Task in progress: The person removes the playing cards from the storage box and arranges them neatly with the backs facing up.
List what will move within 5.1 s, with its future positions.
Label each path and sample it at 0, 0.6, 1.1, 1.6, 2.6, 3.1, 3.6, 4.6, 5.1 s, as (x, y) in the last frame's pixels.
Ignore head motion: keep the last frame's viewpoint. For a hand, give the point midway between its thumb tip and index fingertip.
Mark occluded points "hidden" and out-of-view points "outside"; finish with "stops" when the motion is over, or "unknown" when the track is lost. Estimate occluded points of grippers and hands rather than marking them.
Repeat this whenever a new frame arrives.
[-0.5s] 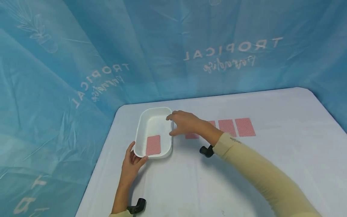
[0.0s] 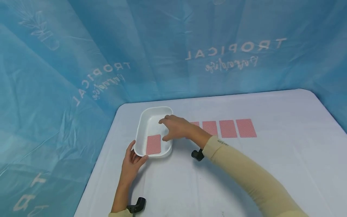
red-backed playing card: (153, 145) (153, 145) (153, 145) (151, 145) (152, 145) (152, 144) (152, 142) (155, 135) (162, 130)
right hand: (162, 131) (157, 138) (154, 144) (153, 146) (153, 148) (153, 147) (154, 146) (156, 138) (164, 131)

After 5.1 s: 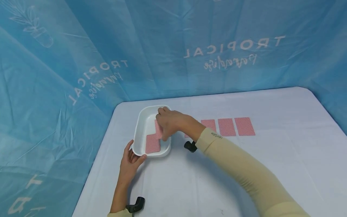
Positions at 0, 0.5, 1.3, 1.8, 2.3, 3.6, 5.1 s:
red-backed playing card: (160, 129) (171, 125) (187, 123) (194, 123) (199, 123) (221, 120) (247, 122)
right hand: (162, 130) (172, 127) (187, 126) (195, 125) (200, 125) (222, 121) (247, 123)

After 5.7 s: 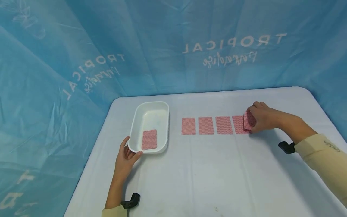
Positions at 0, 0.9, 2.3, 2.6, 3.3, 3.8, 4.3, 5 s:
red-backed playing card: (250, 121) (258, 124) (258, 124) stops
right hand: (249, 123) (258, 126) (257, 127) (256, 127) (241, 116) (220, 115) (203, 116) (182, 119)

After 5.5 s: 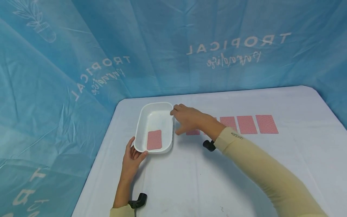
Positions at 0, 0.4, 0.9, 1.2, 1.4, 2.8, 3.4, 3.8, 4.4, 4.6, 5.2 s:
red-backed playing card: (155, 140) (155, 140) (155, 140) (155, 140) (155, 140) (151, 141) (151, 141) (151, 140) (152, 137) (152, 136) (153, 130)
right hand: (174, 123) (167, 127) (160, 133) (157, 137) (157, 138) (155, 144) (154, 144) (155, 143) (155, 139) (155, 139) (154, 132)

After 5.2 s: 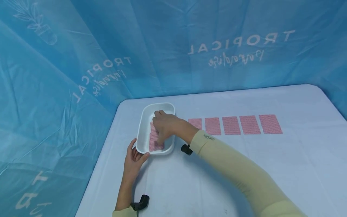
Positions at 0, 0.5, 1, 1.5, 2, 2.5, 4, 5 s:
red-backed playing card: (155, 131) (158, 128) (164, 126) (171, 125) (176, 124) (185, 122) (206, 119) (214, 118)
right hand: (156, 134) (159, 130) (166, 128) (173, 127) (179, 125) (187, 124) (208, 121) (216, 120)

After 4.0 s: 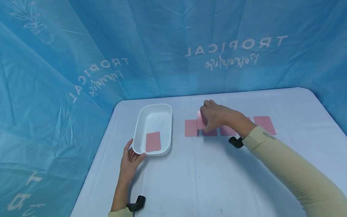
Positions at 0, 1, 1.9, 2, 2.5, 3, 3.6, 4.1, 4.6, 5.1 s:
red-backed playing card: (202, 120) (211, 119) (223, 120) (224, 120) (234, 120) (242, 120) (255, 121) (267, 121) (275, 122) (284, 124)
right hand: (204, 122) (213, 121) (224, 121) (225, 121) (236, 122) (243, 122) (255, 123) (268, 123) (278, 124) (285, 127)

